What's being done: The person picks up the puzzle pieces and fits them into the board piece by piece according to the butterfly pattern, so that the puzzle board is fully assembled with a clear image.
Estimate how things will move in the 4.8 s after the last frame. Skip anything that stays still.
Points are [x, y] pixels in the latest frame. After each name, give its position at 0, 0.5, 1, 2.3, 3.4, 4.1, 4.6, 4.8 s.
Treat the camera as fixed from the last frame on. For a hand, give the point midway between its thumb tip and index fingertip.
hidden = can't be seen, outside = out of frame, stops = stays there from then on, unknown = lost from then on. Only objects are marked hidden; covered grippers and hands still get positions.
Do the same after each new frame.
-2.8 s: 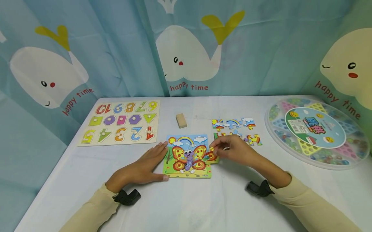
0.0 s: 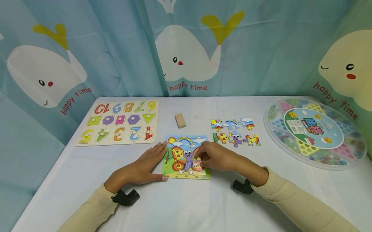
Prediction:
right hand: [205, 162] [205, 163] [205, 162] [221, 140] [226, 138] stops

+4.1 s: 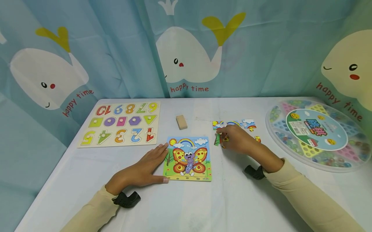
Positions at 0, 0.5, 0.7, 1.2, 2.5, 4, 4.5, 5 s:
puzzle piece with yellow wing and green plant: [221, 139] [222, 140] [222, 141] [221, 140] [198, 153] [174, 156] stops
right hand: [228, 138] [228, 139] [228, 139] [228, 137] [200, 144] [178, 152] stops

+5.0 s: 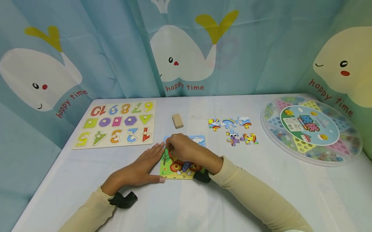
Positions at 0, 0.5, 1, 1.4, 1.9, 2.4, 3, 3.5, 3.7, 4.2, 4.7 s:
right hand: [176, 151] [176, 153] [176, 153] [179, 150] [185, 144] [196, 140] [211, 135] [226, 134] [229, 135] [238, 133] [239, 132]

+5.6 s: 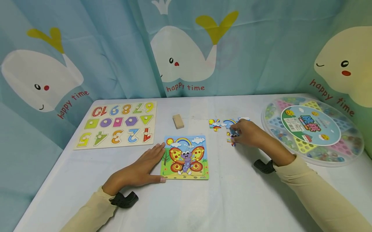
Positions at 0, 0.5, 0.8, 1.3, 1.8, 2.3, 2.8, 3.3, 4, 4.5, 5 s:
puzzle piece with purple butterfly face: [234, 138] [234, 138] [233, 138] [231, 137] [230, 134] [224, 134] [220, 134] [214, 134] [202, 138] [193, 148] [186, 151]
right hand: [238, 135] [239, 135] [239, 135] [239, 132] [237, 130] [232, 130] [226, 129] [221, 130] [208, 134] [200, 142] [191, 145]

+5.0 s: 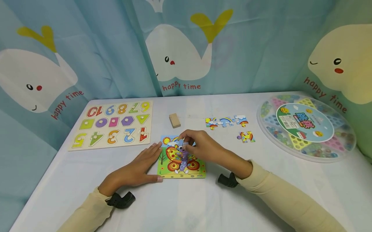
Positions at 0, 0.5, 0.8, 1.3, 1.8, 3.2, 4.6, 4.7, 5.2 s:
right hand: [188, 144] [185, 149] [185, 151] [185, 149] [186, 148] [187, 149] [186, 150] [186, 149] [195, 143]

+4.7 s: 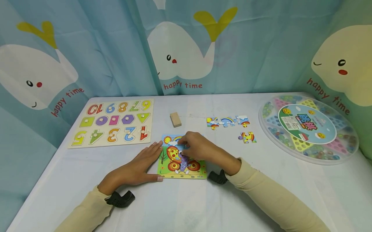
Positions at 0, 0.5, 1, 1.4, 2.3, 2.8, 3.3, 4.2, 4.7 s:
right hand: [187, 149] [196, 143] [204, 138] [216, 135] [237, 133] [247, 135] [255, 136] stops

